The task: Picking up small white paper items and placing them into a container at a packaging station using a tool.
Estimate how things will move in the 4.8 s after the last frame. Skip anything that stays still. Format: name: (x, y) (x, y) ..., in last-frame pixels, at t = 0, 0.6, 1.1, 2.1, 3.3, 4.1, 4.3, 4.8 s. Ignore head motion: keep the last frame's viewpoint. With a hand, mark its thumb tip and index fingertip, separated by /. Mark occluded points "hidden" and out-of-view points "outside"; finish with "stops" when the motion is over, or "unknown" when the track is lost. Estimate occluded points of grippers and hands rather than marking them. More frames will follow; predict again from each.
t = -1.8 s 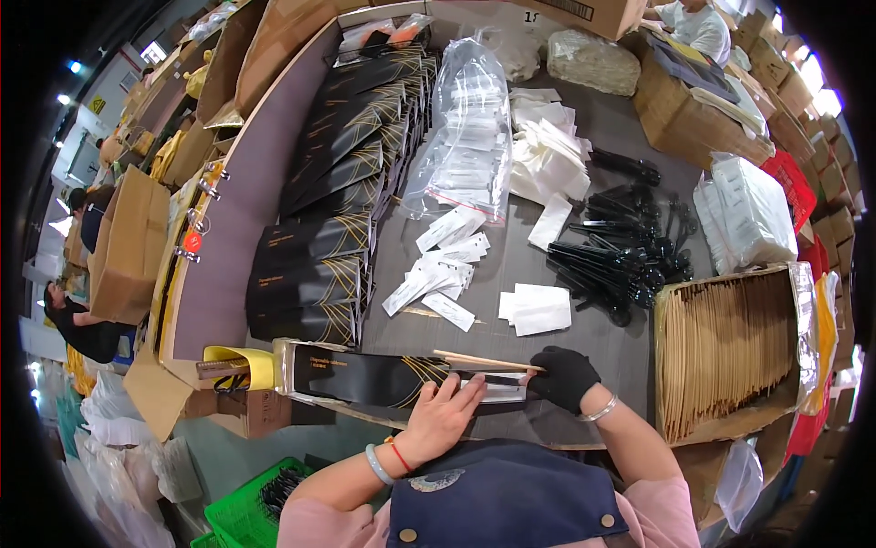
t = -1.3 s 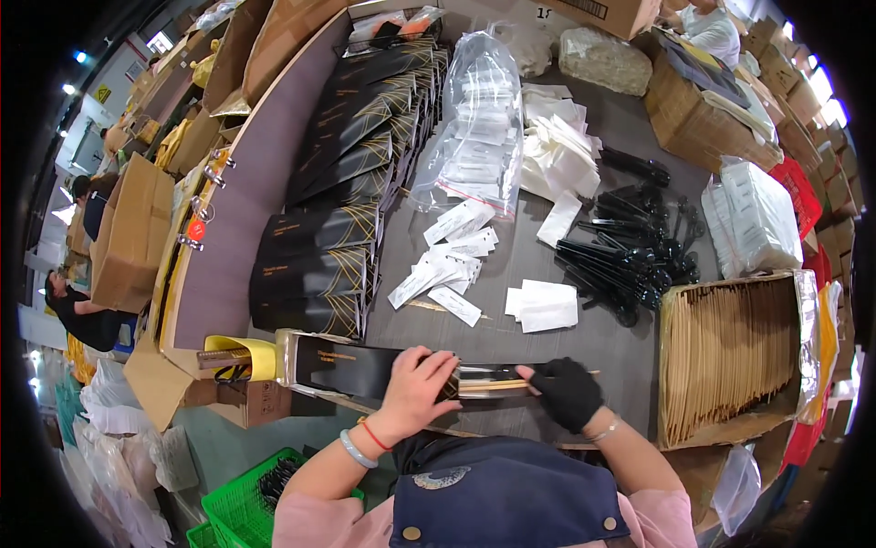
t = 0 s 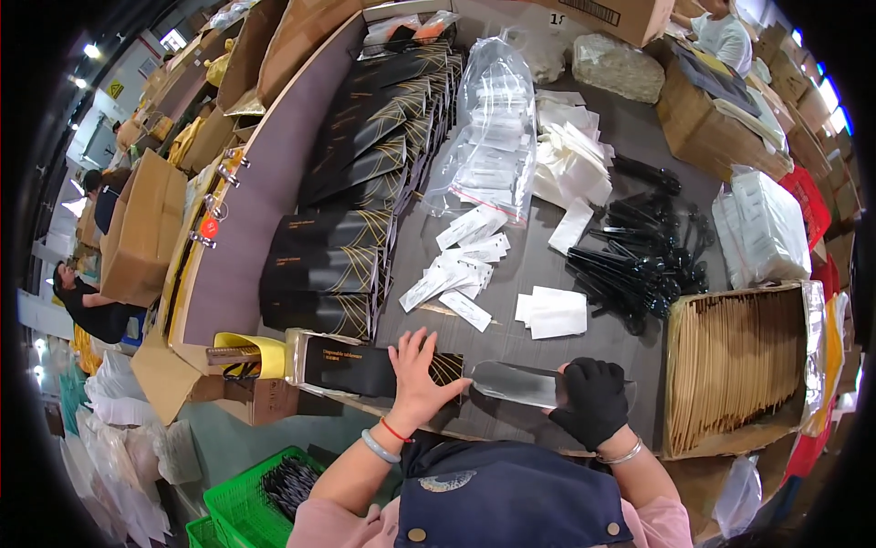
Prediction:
flat metal guide tool: (541, 388) (521, 385) (521, 385) (521, 385) (521, 385) (516, 386) (553, 363) (544, 383)
black and gold cutlery sleeve: (381, 370) (384, 373) (384, 373) (384, 373) (382, 373) (402, 376) (349, 309) (316, 286)
black and gold cutlery sleeve: hidden hidden hidden hidden hidden hidden (397, 379) (381, 370)
wooden chopsticks and black spoon: hidden hidden hidden (588, 304) (521, 386) hidden hidden hidden
white napkin and small packet: (427, 289) (438, 284) (545, 313) (510, 386) (488, 391) hidden hidden hidden
left hand: (467, 383)/(432, 336) (430, 306)/(424, 290) (534, 333)/(535, 319) (485, 413)/(498, 394) (456, 414)/(462, 373) (472, 401)/(490, 382) (420, 342)/(432, 332) (467, 384)/(430, 337)
right hand: (549, 413)/(563, 372) (588, 376)/(608, 347) (696, 398)/(700, 398) (610, 316)/(614, 312) (551, 394)/(543, 373) (522, 403)/(532, 366) (558, 394)/(577, 356) (546, 408)/(560, 370)

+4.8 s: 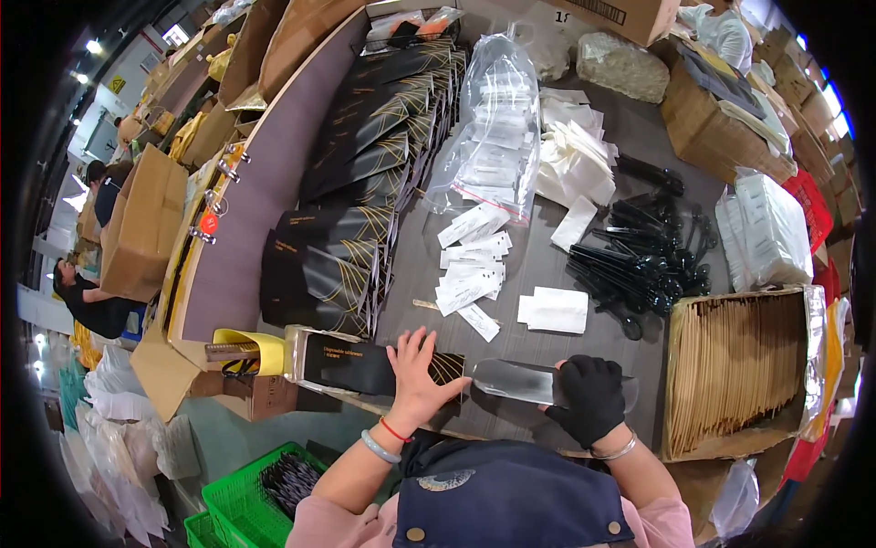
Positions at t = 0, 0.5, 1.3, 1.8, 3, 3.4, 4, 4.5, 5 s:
flat metal guide tool: (545, 384) (519, 384) (519, 384) (519, 384) (519, 384) (519, 384) (557, 360) (539, 389) (527, 388)
black and gold cutlery sleeve: (381, 369) (378, 368) (378, 368) (378, 368) (380, 370) (412, 373) (328, 273) (314, 285) (314, 285)
wooden chopsticks and black spoon: hidden hidden hidden (619, 295) (515, 387) (516, 388) hidden hidden hidden
white napkin and small packet: hidden (477, 289) (548, 310) (538, 363) (493, 382) hidden hidden hidden hidden
left hand: (467, 383)/(431, 336) (471, 313)/(464, 301) (530, 332)/(537, 311) (519, 378)/(518, 359) (454, 408)/(457, 362) (484, 404)/(497, 361) (398, 310)/(407, 296) (464, 383)/(430, 335) (460, 313)/(459, 296)
right hand: (546, 409)/(561, 371) (596, 368)/(616, 341) (710, 400)/(719, 394) (620, 341)/(642, 322) (562, 396)/(557, 378) (534, 393)/(533, 386) (563, 391)/(588, 354) (541, 413)/(554, 372) (644, 376)/(661, 364)

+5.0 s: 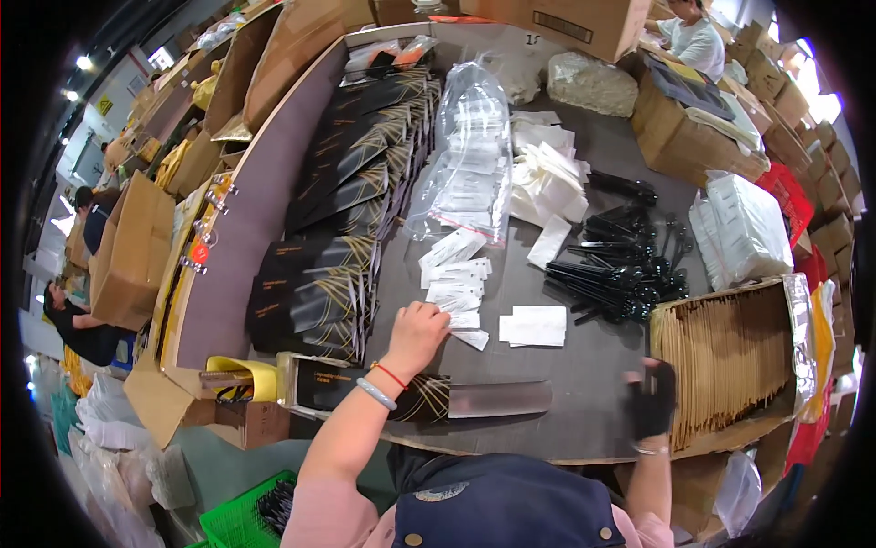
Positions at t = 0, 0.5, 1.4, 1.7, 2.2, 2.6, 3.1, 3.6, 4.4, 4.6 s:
flat metal guide tool: (490, 400) (490, 400) (490, 400) (490, 400) (490, 400) (490, 400) (502, 394) (534, 388) (512, 396) (512, 396)
black and gold cutlery sleeve: (376, 392) (376, 392) (376, 392) (376, 392) (373, 390) (399, 389) (392, 392) (306, 311) stops
wooden chopsticks and black spoon: hidden hidden (574, 291) (501, 372) (506, 393) (490, 397) hidden hidden hidden hidden
white napkin and small packet: (457, 321) (525, 325) (501, 397) (497, 403) (479, 405) hidden hidden hidden hidden hidden
white napkin and small packet: hidden hidden hidden hidden hidden hidden hidden (453, 305) (452, 291) (520, 328)
left hand: (446, 333)/(445, 316) (510, 349)/(513, 331) (477, 425)/(489, 404) (463, 436)/(476, 408) (447, 426)/(449, 383) (473, 418)/(477, 375) (460, 403)/(476, 392) (454, 397)/(420, 353) (446, 312)/(444, 305) (500, 337)/(500, 326)
right hand: (630, 382)/(646, 369) (692, 409)/(698, 405) (602, 315)/(607, 310) (538, 391)/(542, 385) (565, 402)/(548, 387) (507, 407)/(500, 399) (514, 414)/(523, 377) (544, 415)/(560, 379) (677, 386)/(690, 382) (683, 399)/(690, 396)

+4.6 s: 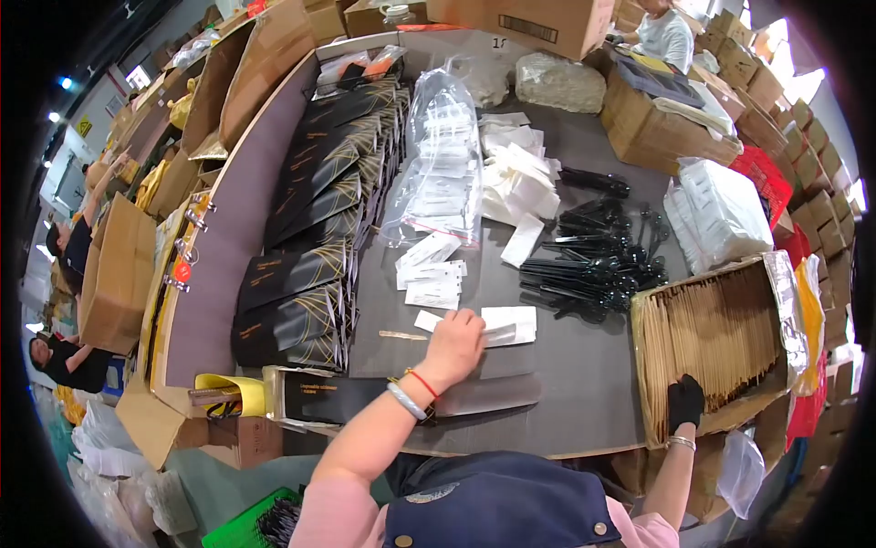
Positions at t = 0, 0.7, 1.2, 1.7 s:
wooden chopsticks and black spoon: hidden (551, 293) (474, 381) (486, 400)
white napkin and small packet: (495, 329) (489, 396) (474, 403) (459, 403)
left hand: (477, 339)/(476, 328) (470, 409)/(473, 391) (448, 436)/(456, 409) (434, 430)/(428, 388)
right hand: (670, 382)/(677, 379) (577, 318)/(580, 308) (514, 394)/(514, 379) (531, 400)/(517, 385)

